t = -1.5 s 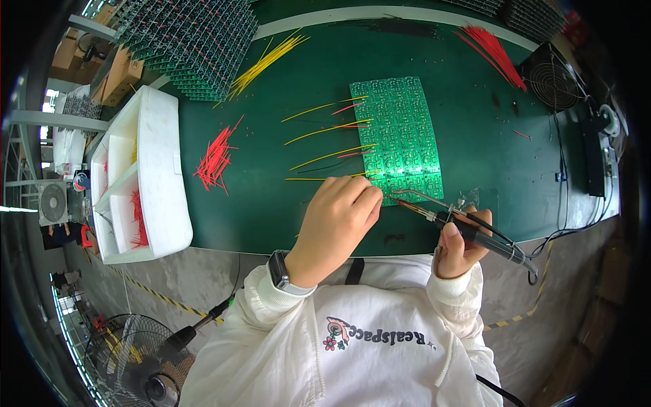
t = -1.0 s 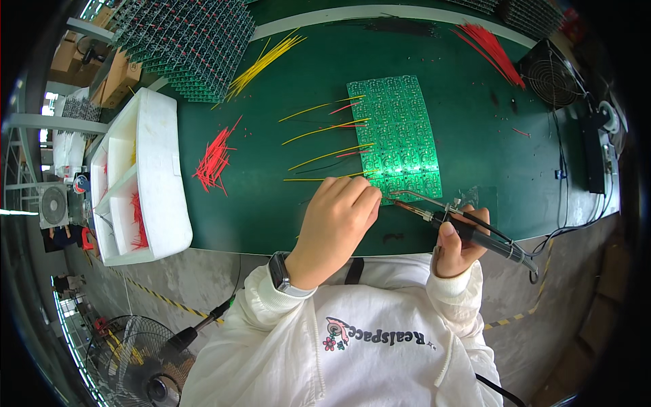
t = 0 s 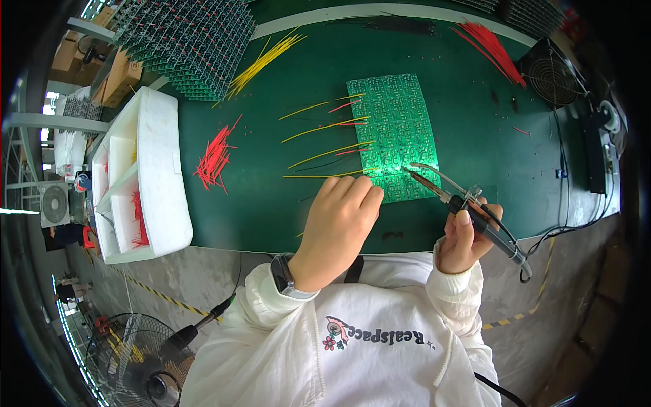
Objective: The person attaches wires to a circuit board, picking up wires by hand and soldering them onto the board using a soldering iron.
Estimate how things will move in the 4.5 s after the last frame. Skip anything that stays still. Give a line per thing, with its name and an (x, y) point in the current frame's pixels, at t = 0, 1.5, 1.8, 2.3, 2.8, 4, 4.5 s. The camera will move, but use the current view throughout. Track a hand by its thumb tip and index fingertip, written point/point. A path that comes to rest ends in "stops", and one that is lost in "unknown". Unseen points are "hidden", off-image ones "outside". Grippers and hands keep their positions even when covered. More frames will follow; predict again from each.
soldering iron with solder feed tube: (473, 216) (543, 209) (545, 209) (499, 122) (450, 103) (443, 104) (497, 117)
long yellow wire: (299, 235) hidden hidden (339, 214) stops
long red wire: hidden hidden hidden (359, 68) (282, 115) stops
left hand: (370, 204)/(375, 200) (507, 75)/(506, 72) (520, 75)/(522, 75) (362, 73)/(360, 64) (352, 93)/(351, 89) stops
right hand: (463, 209)/(472, 214) (543, 201)/(542, 202) (545, 201)/(542, 202) (489, 113)/(494, 111) (426, 95)/(438, 98) (417, 98)/(430, 101) (488, 106)/(492, 111)

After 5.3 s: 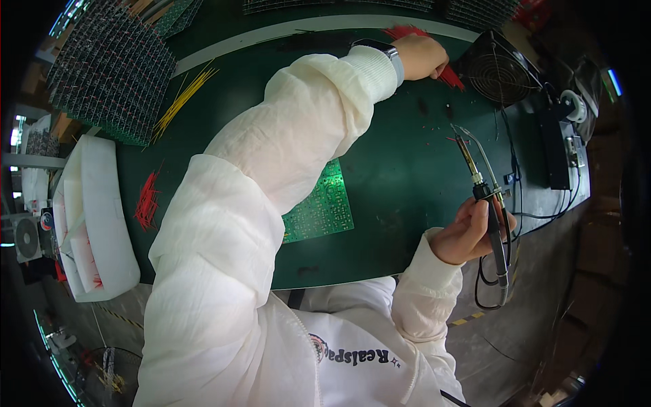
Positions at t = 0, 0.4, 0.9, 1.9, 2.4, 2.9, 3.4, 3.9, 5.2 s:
soldering iron with solder feed tube: (489, 209) (487, 203) (363, 165) (354, 167) (396, 172) (483, 191) (485, 200) (422, 207) (362, 213)
long red wire: hidden hidden (261, 145) (194, 182) (196, 183) hidden hidden hidden (205, 181)
long red wire: hidden hidden hidden hidden hidden hidden hidden (274, 153) (196, 192)
left hand: (432, 75)/(432, 71) (399, 43)/(400, 33) (261, 149)/(259, 143) (265, 153)/(260, 150) (266, 153)/(261, 150) (369, 104)/(366, 92) (437, 72)/(437, 69) (276, 156)/(272, 151) (271, 184)/(270, 176)
right hand: (485, 201)/(490, 205) (484, 199)/(490, 201) (334, 158)/(353, 156) (324, 164)/(342, 160) (379, 159)/(389, 163) (475, 179)/(485, 186) (481, 190)/(488, 201) (407, 196)/(422, 196) (329, 206)/(351, 207)

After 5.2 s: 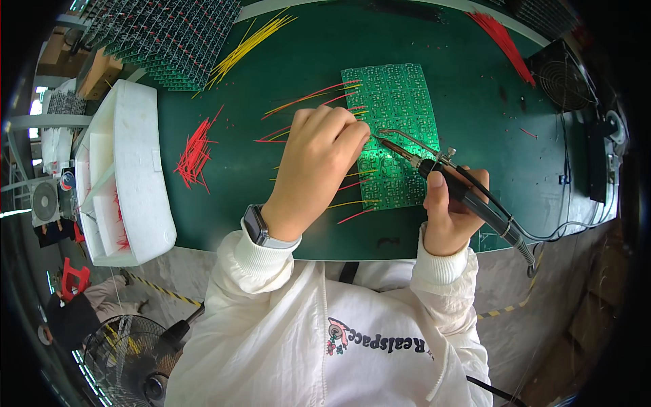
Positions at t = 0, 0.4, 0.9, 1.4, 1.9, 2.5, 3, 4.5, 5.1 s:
soldering iron with solder feed tube: (456, 186) (460, 187) (562, 206) (557, 211) (557, 210) (472, 217) (464, 217) (461, 217) (549, 227)
long red wire: (271, 140) (270, 141) hidden hidden hidden (319, 129) stops
long red wire: hidden hidden hidden hidden hidden (268, 184) (268, 183) hidden (317, 169)
left hand: (359, 143)/(362, 133) (359, 142)/(362, 135) (385, 126)/(393, 105) (518, 64)/(520, 67) (549, 51)/(543, 47) (354, 168)/(360, 160) (363, 172)/(367, 165) unknown
right hand: (426, 174)/(442, 179) (443, 173)/(456, 179) (562, 200)/(563, 195) (558, 203)/(557, 209) (559, 202)/(560, 209) (448, 211)/(466, 209) (438, 213)/(459, 209) (434, 211)/(454, 208) (545, 233)/(545, 232)

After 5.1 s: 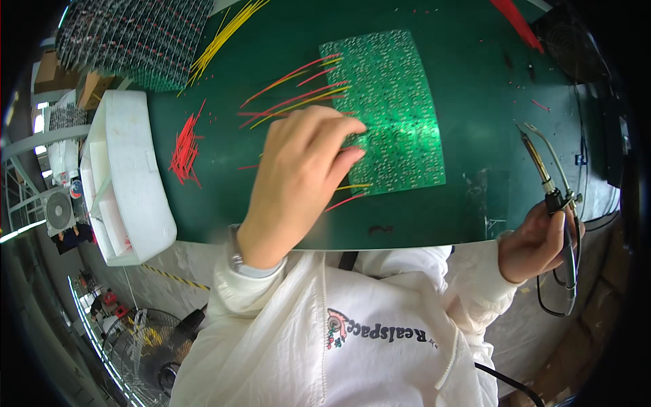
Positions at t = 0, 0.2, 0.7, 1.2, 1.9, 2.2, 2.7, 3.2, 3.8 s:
soldering iron with solder feed tube: (560, 216) (579, 217) (568, 211) (567, 206) (475, 231) (468, 233) (463, 233) (461, 233) (482, 232)
left hand: (348, 152)/(352, 135) (432, 102)/(453, 80) (519, 33)/(518, 30) (547, 20)/(544, 20) (353, 186)/(355, 181) stops
right hand: (555, 222)/(555, 221) (576, 215)/(579, 214) (570, 201)/(567, 212) (569, 196)/(569, 202) (451, 225)/(470, 220) (447, 228)/(467, 222) (436, 228)/(460, 220) (435, 229)/(460, 220) (473, 228)/(485, 225)

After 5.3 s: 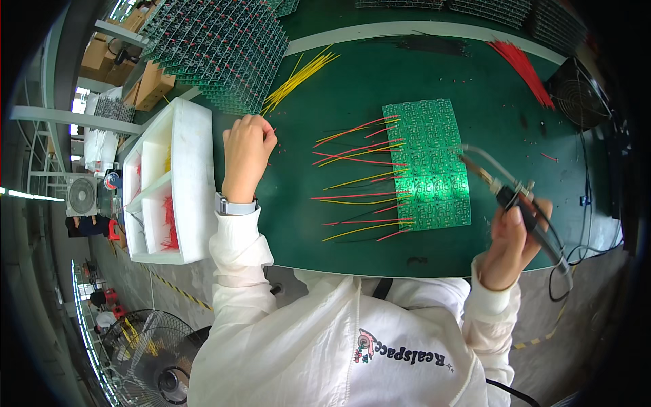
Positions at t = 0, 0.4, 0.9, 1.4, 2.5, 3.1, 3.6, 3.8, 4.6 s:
soldering iron with solder feed tube: (520, 212) (496, 150) (491, 156) (486, 154) (504, 156) (505, 162) (496, 180) stops
short red wire: hidden (392, 117) (409, 120) (411, 121) (402, 124) stops
short red wire: hidden hidden hidden hidden hidden hidden (414, 141) (414, 144) (401, 147)
left hand: (269, 131)/(266, 132) (377, 121)/(376, 115) (405, 126)/(405, 124) (404, 126)/(403, 125) (281, 138)/(279, 132) (264, 160)/(262, 155) (407, 148)/(408, 144) (407, 148)/(407, 146) (406, 147)/(405, 141)
right hand: (516, 203)/(523, 202) (475, 143)/(488, 138) (467, 150)/(480, 146) (461, 148)/(474, 145) (484, 148)/(494, 146) (485, 157)/(497, 153) (475, 173)/(489, 169) (474, 177)/(488, 172) (470, 177)/(484, 173)

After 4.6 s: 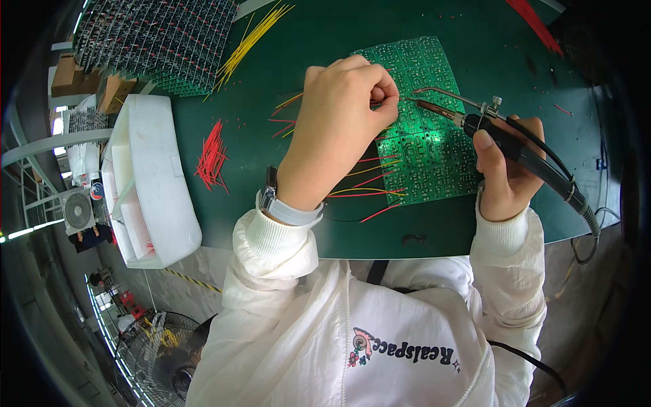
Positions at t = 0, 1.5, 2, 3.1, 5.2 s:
soldering iron with solder feed tube: (505, 141) (528, 139) (528, 129) (529, 149) (510, 183)
left hand: (386, 102)/(385, 94) (389, 100)/(387, 98) (243, 140)/(241, 132) (218, 152)/(216, 144) unknown
right hand: (474, 135)/(491, 129) (508, 128)/(521, 123) (512, 122)/(521, 119) (515, 140)/(522, 134) (481, 172)/(497, 170)

